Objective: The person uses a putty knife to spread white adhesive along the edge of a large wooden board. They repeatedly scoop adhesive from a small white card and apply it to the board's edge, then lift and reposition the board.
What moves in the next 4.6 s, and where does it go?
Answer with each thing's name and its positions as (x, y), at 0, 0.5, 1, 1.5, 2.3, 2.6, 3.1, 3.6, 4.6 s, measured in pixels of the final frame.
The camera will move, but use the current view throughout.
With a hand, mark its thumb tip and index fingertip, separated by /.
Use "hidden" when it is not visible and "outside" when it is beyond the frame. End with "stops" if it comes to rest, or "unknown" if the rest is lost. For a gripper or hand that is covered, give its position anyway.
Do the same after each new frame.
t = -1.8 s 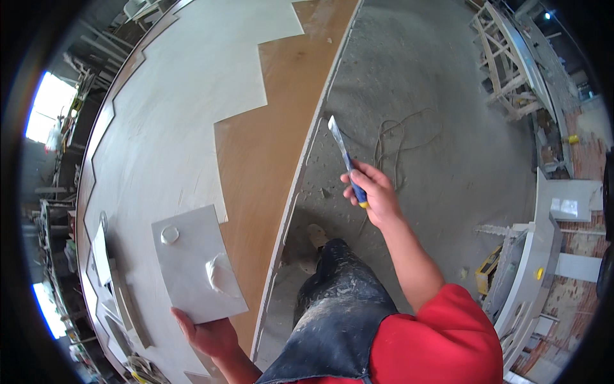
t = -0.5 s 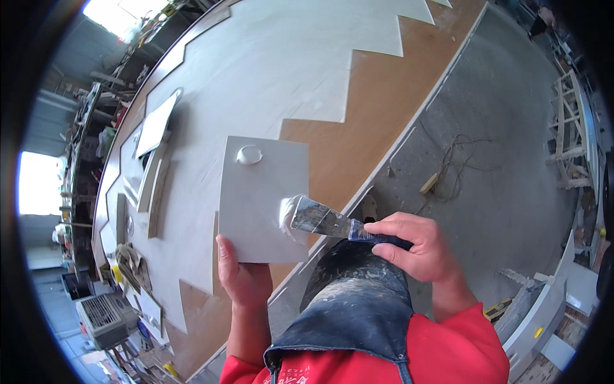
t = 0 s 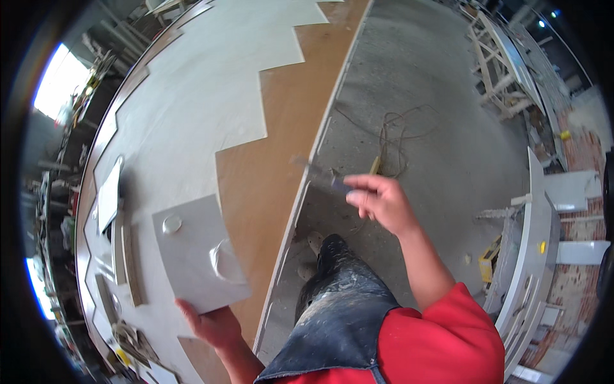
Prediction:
putty knife with blue and yellow handle: (336, 182) (344, 135) (338, 153) (328, 196) (314, 217) (309, 258) outside (315, 271) (302, 293)
small white card (adhesive palette): (201, 254) (198, 262) (197, 272) (198, 291) (200, 300) (204, 320) (200, 371) (194, 354) (189, 369)
left hand: (174, 302)/(183, 272) (170, 305)/(179, 281) (171, 315)/(179, 290) (174, 333)/(182, 309) (177, 343)/(184, 318) (186, 363)/(188, 338) outside/(197, 383) outside/(182, 368) outside/(179, 381)
right hand: (354, 196)/(347, 186) (345, 140)/(344, 136) (338, 163)/(340, 156) (330, 205)/(328, 195) (310, 228)/(315, 216) (318, 279)/(314, 258) outside (319, 282)/(316, 268) (303, 305)/(304, 291)

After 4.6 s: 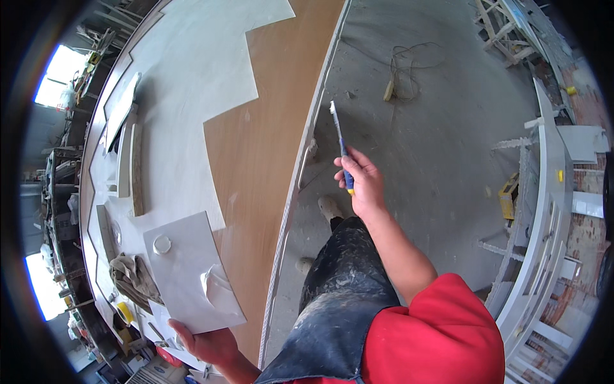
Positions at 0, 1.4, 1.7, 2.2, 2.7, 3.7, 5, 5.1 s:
putty knife with blue and yellow handle: (342, 147) (259, 360) (270, 368) (326, 228) (311, 218) (301, 233) outside outside
small white card (adhesive palette): (193, 274) (200, 339) (203, 350) (198, 343) (200, 345) (197, 344) outside outside
left hand: (169, 325)/(176, 295) (193, 373)/(193, 350) (196, 378)/(197, 360) (188, 379)/(188, 359) (190, 382)/(190, 362) (183, 379)/(186, 358) outside outside
right hand: (345, 160)/(344, 148) (286, 369)/(271, 363) (293, 375)/(281, 370) (329, 240)/(327, 226) (311, 235)/(316, 220) (298, 250)/(303, 235) outside outside

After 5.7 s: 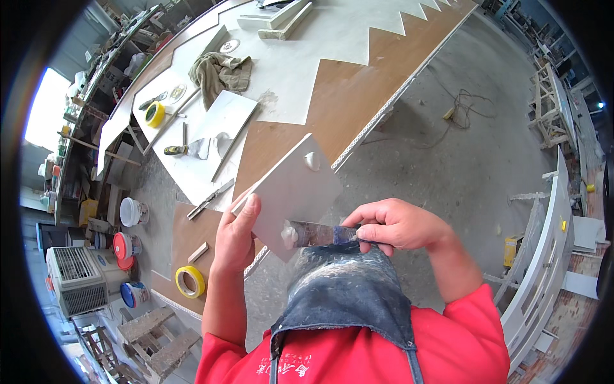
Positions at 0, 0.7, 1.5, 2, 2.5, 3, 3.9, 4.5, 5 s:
putty knife with blue and yellow handle: (336, 235) (327, 235) (396, 164) (388, 134) (378, 148) (274, 231) (362, 166) (350, 182) (325, 210)
small white card (adhesive palette): (288, 195) (242, 201) (235, 194) (229, 194) (231, 188) (207, 208) (187, 232) (177, 250) (164, 278)
left hand: (251, 197)/(265, 190) (198, 225)/(218, 204) (187, 220)/(209, 199) (183, 211)/(204, 198) (183, 206)/(205, 192) (165, 234)/(184, 217) (149, 255)/(164, 237) (143, 277)/(156, 256) (135, 300)/(147, 282)
right hand: (361, 232)/(346, 229) (352, 252)/(341, 238) (400, 178)/(396, 168) (387, 138)/(387, 134) (374, 156)/(378, 152) (299, 244)/(289, 226) (362, 172)/(362, 167) (346, 189)/(351, 183) (325, 220)/(327, 210)

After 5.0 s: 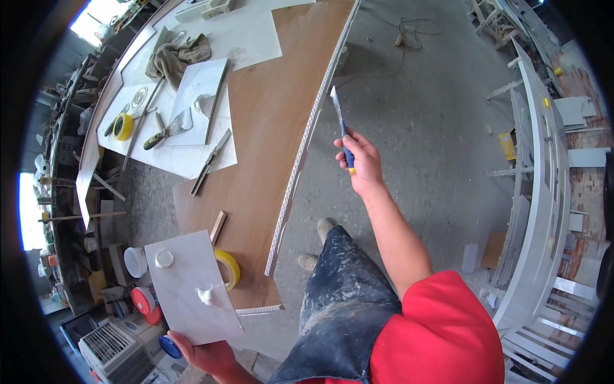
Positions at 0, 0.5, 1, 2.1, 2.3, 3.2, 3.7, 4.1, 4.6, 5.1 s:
putty knife with blue and yellow handle: (342, 130) (326, 143) (286, 295) (323, 188) (318, 188) (308, 227) (311, 277) (251, 346) (306, 281) (301, 281)
small white card (adhesive palette): (193, 288) (196, 291) (200, 286) (175, 292) (177, 290) (174, 285) (183, 290) (191, 295) (176, 287) (174, 287)
left hand: (169, 336)/(174, 305) (172, 338)/(176, 307) (168, 326)/(180, 301) (143, 324)/(158, 303) (144, 320)/(158, 300) (136, 310)/(153, 292) (143, 309)/(161, 295) (149, 311)/(169, 296) (135, 306)/(154, 292) (132, 307)/(151, 292)
right hand: (347, 138)/(344, 131) (323, 155)/(327, 145) (316, 297)/(302, 281) (323, 197)/(324, 186) (318, 202)/(321, 191) (308, 244)/(310, 231) (308, 299)/(313, 283) (271, 361)/(266, 354) (310, 298)/(312, 283) (301, 296)/(305, 282)

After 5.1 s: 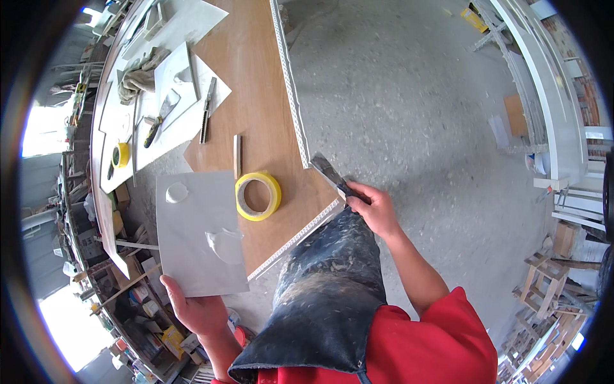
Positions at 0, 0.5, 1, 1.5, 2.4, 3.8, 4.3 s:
putty knife with blue and yellow handle: (341, 183) (377, 220) (330, 233) (330, 238) (276, 319) (254, 288) (256, 306)
small white card (adhesive palette): (201, 234) (191, 277) (211, 267) (218, 263) (156, 301) (160, 264) (140, 262)
left hand: (161, 279)/(178, 251) (155, 283)/(173, 262) (153, 269)/(175, 250) (154, 253)/(181, 240) (133, 229)/(164, 217) (119, 216)/(145, 204) (119, 211)/(142, 203)
right hand: (349, 199)/(347, 184) (377, 233)/(378, 215) (323, 246)/(331, 230) (321, 248)/(332, 237) (276, 320)/(283, 308) (246, 297)/(257, 288) (249, 310)/(262, 305)

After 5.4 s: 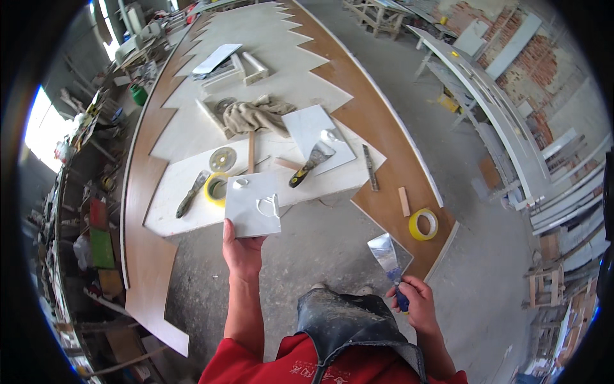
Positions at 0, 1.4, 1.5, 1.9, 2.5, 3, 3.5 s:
putty knife with blue and yellow handle: (394, 274) (424, 273) (418, 265) (400, 220) (395, 215) stops
small white card (adhesive palette): (252, 204) (368, 209) (370, 205) stops
left hand: (225, 219)/(239, 206) (338, 217)/(348, 214) (342, 213)/(351, 211) (344, 217)/(351, 219) (405, 292)/(400, 277) (439, 282)/(432, 268) (402, 294)/(404, 290)
right hand: (403, 285)/(396, 282) (415, 293)/(417, 286) (411, 284)/(413, 278) (400, 233)/(405, 232) (439, 245)/(441, 239) (476, 275)/(473, 273) (439, 245)/(438, 253)

